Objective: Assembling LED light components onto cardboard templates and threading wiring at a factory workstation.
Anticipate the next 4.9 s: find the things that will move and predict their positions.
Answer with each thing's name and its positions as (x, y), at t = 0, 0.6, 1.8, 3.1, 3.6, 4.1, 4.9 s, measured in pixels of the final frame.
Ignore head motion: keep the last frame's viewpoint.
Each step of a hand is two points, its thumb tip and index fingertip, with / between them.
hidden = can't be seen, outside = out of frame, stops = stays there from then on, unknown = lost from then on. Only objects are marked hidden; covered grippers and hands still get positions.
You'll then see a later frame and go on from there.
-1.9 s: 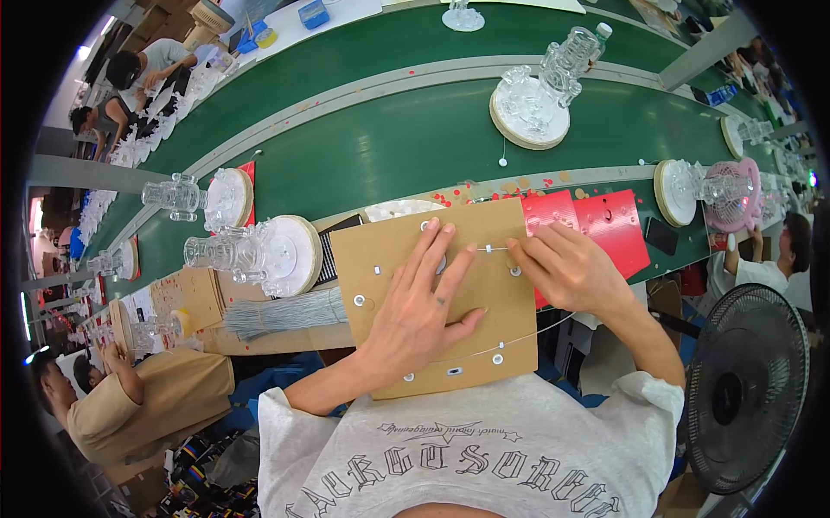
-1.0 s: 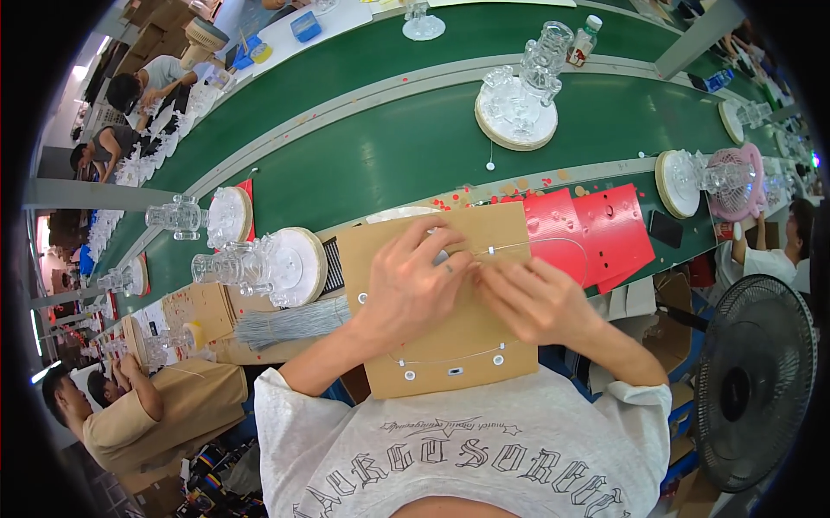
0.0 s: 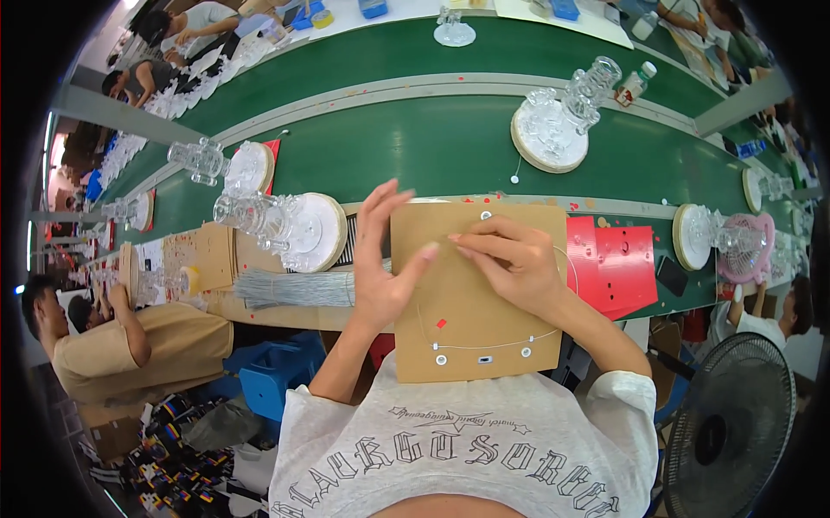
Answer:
red and brown cardboard template: (477, 293) (479, 285) (479, 286) (474, 285) (480, 268) (474, 262) (459, 255)
thin silver tie wire: (480, 347) (486, 346) (483, 346) (478, 342) (484, 330) (479, 320) (457, 309)
left hand: (430, 244)/(408, 196) (436, 254)/(431, 185) (433, 251)/(438, 202) (419, 248)/(422, 226) (406, 231)/(410, 232) (398, 205)/(409, 216) (399, 218)/(404, 219)
right hand: (467, 250)/(454, 237) (503, 257)/(469, 236) (498, 274)/(466, 242) (521, 253)/(524, 220) (534, 313)/(558, 278) (536, 304)/(544, 272) (489, 245)/(497, 187)

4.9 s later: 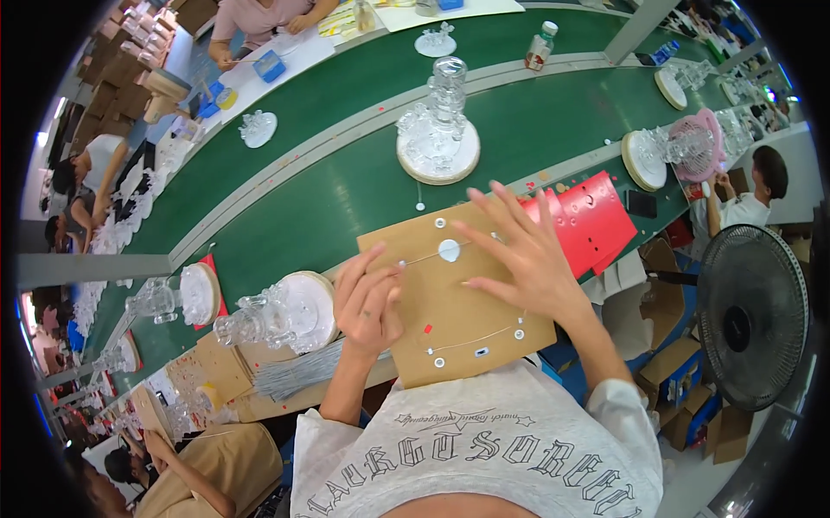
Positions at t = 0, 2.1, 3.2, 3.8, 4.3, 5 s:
red and brown cardboard template: (456, 293) (465, 320) (467, 321) stops
thin silver tie wire: (475, 341) (484, 371) (489, 366) stops
left hand: (392, 284)/(395, 280) (432, 276)/(428, 277) (430, 278)/(427, 276) (426, 284)/(420, 283) (447, 292)/(441, 275) (422, 285)/(430, 269)
right hand: (477, 269)/(466, 217) (454, 273)/(449, 268) (454, 271)/(449, 268) (459, 271)/(456, 267) (452, 266)/(454, 262) (465, 273)/(462, 266)

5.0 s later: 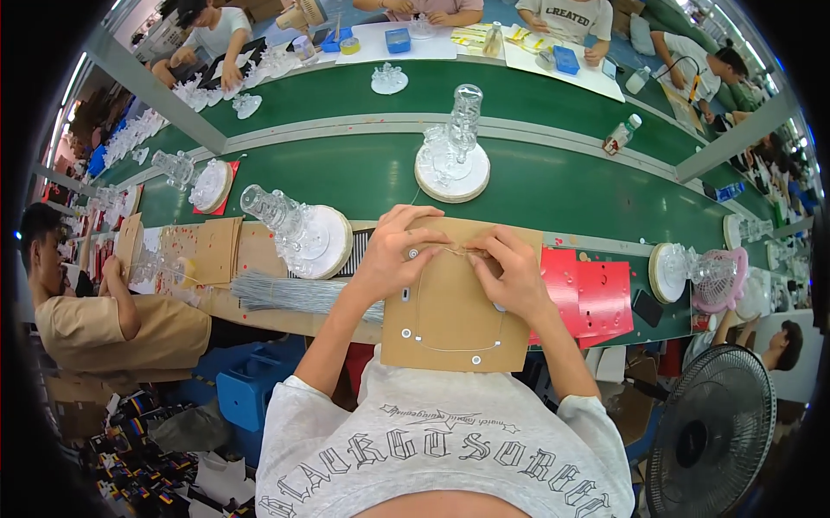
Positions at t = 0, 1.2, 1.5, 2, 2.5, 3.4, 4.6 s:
left hand: (431, 252)/(445, 239) (439, 255)/(450, 242) (439, 256)/(450, 243) (432, 256)/(460, 247) (436, 256)/(459, 241) (442, 253)/(451, 235) (442, 256)/(454, 234)

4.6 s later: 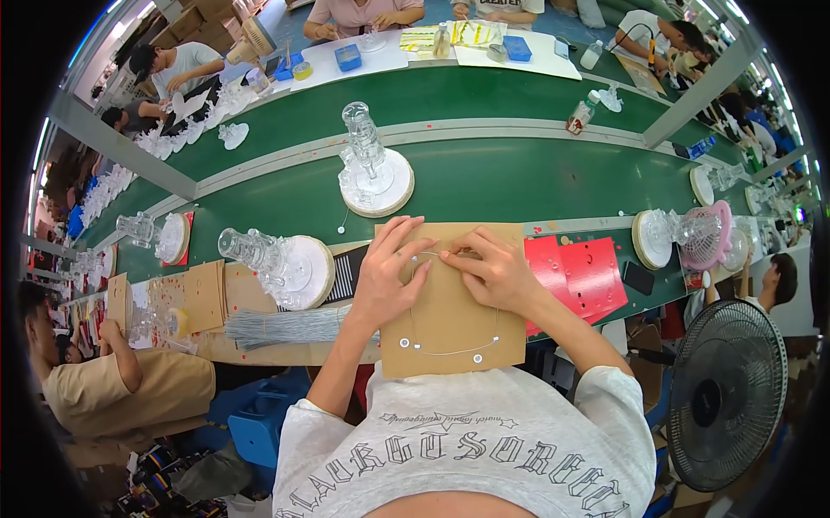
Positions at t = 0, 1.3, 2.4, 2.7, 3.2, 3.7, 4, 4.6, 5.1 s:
red and brown cardboard template: (451, 300) (506, 169) (514, 208) stops
clear tower lamp with round white base: hidden (535, 150) (495, 175) stops
clear tower lamp with round white base: (281, 267) (281, 267) (456, 313) (525, 325) (473, 289) (457, 292) (444, 270) (450, 267) (434, 270)
left hand: (423, 267)/(431, 243) (257, 252)/(221, 263) (299, 283)/(328, 271) (439, 266)/(468, 271) (439, 288)/(458, 275) (417, 373)/(394, 319) (403, 328)/(407, 291) (428, 344)/(423, 342) (421, 335)/(418, 340)
right hand: (468, 267)/(445, 258) (532, 159)/(522, 143) (532, 256)/(485, 249) (590, 305)/(560, 283) (549, 272)/(525, 263) (548, 301)/(534, 289) (438, 354)/(436, 346) (446, 344)/(435, 330) (595, 267)/(597, 257)

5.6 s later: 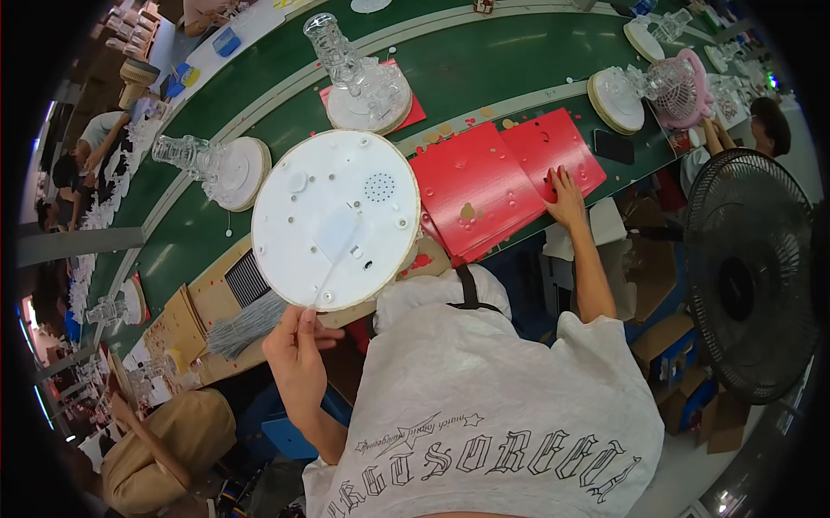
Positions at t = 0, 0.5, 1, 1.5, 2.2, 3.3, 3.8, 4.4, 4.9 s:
clear tower lamp with round white base: (336, 220) (340, 214) (340, 259) hidden hidden hidden hidden hidden hidden
red and brown cardboard template: (554, 155) (590, 120) (357, 129) (346, 222) (340, 239) (340, 242) (343, 253) (342, 259) (342, 246)
left hand: (305, 306)/(318, 315) (320, 292)/(341, 304) (301, 303)/(345, 303) (287, 307)/(330, 296) (320, 301)/(337, 311) (300, 267)/(255, 240) (307, 270)/(264, 227) (287, 260)/(255, 239) (349, 313)/(287, 263)
right hand: (540, 198)/(552, 164) (620, 147)/(617, 129) (489, 137)/(471, 126) (446, 173)/(435, 149) (438, 210)/(420, 170) (436, 233)/(418, 201) (427, 205)/(399, 185) (394, 220)/(375, 201) (407, 205)/(396, 173)

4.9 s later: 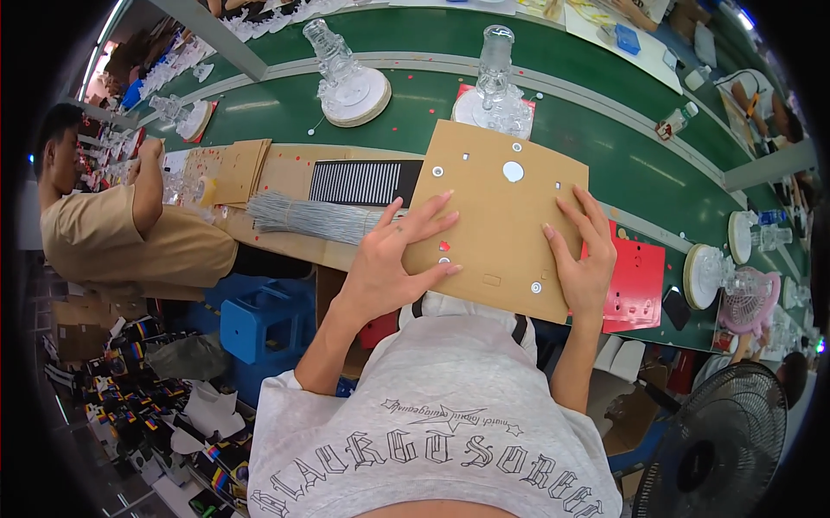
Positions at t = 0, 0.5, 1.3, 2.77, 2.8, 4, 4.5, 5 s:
red and brown cardboard template: (497, 220) (499, 208) (501, 206) (482, 205) (484, 206) (489, 215) stops
thin silver tie wire: hidden hidden hidden (695, 307) (688, 302) (669, 284) (663, 270) (653, 292)
left hand: (448, 272)/(445, 195) (468, 262)/(470, 212) (497, 246)/(497, 213) (507, 306)/(521, 236) (503, 308)/(519, 240) (501, 312)/(523, 267) (505, 315)/(529, 270) (508, 312)/(530, 267)
right hand: (549, 231)/(560, 204) (550, 265)/(547, 245) (409, 257)/(409, 234) (766, 334)/(769, 317) (789, 352)/(794, 333) (563, 296)/(554, 265) stops

